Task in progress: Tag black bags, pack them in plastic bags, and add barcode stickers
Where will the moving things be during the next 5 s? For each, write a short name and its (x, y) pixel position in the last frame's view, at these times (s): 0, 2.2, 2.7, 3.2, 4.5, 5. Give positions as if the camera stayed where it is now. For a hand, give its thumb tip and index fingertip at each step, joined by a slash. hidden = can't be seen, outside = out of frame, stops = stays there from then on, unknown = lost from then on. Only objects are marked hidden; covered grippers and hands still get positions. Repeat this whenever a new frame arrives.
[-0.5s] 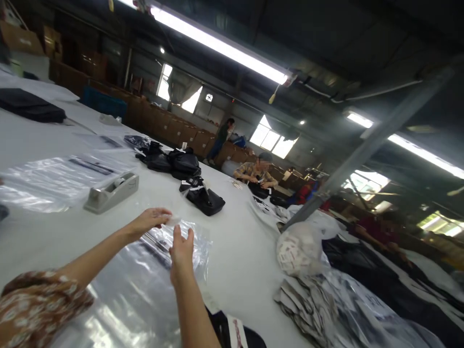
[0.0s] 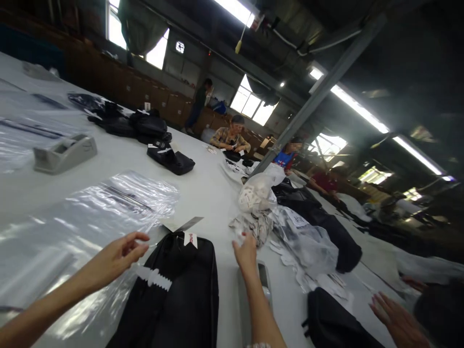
black zippered bag: (176, 298) (176, 298) (176, 298) (176, 298) (176, 289) (181, 279)
dark hang tag with white label: (190, 223) hidden hidden hidden (159, 251) (156, 278)
small white price tag: (191, 239) (211, 238) (204, 254) (206, 251) (165, 247) (157, 267)
right hand: (238, 235)/(243, 233) (215, 236)/(212, 236) (205, 253)/(212, 233) (209, 248)/(213, 240) (168, 272)/(167, 265) (199, 270)/(191, 282)

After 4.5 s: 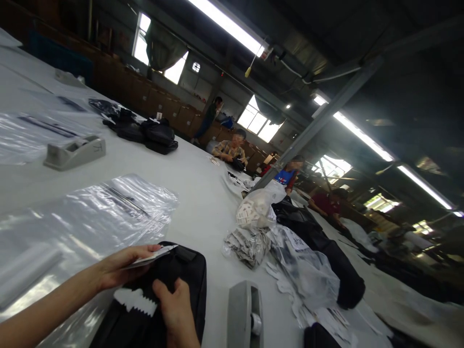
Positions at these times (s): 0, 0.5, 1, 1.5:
black zippered bag: (160, 302) (167, 293) (166, 294) (164, 303)
dark hang tag with white label: (149, 258) (141, 287) (171, 263) (167, 269)
small white price tag: (156, 254) (144, 276) hidden hidden
left hand: (157, 258)/(164, 249) (157, 269)/(159, 265) (181, 269)/(180, 262) (172, 279)/(173, 259)
right hand: (154, 282)/(155, 274) (187, 284)/(177, 297) (174, 290)/(169, 288) (176, 297)/(176, 289)

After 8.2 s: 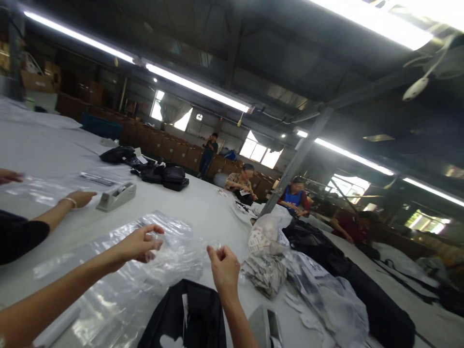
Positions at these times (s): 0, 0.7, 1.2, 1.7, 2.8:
black zippered bag: (186, 317) (186, 317) (186, 317) (186, 317) (195, 309)
clear plastic bag: (170, 259) (189, 253) (210, 238) (205, 251) (210, 256)
left hand: (161, 240)/(159, 239) (178, 205)/(175, 200) (182, 241)/(180, 246) (194, 259)/(184, 255) (184, 270)/(179, 280)
right hand: (213, 243)/(218, 259) (223, 249)/(228, 253) (222, 279)/(224, 283) (225, 263)/(227, 271) (229, 289)/(231, 307)

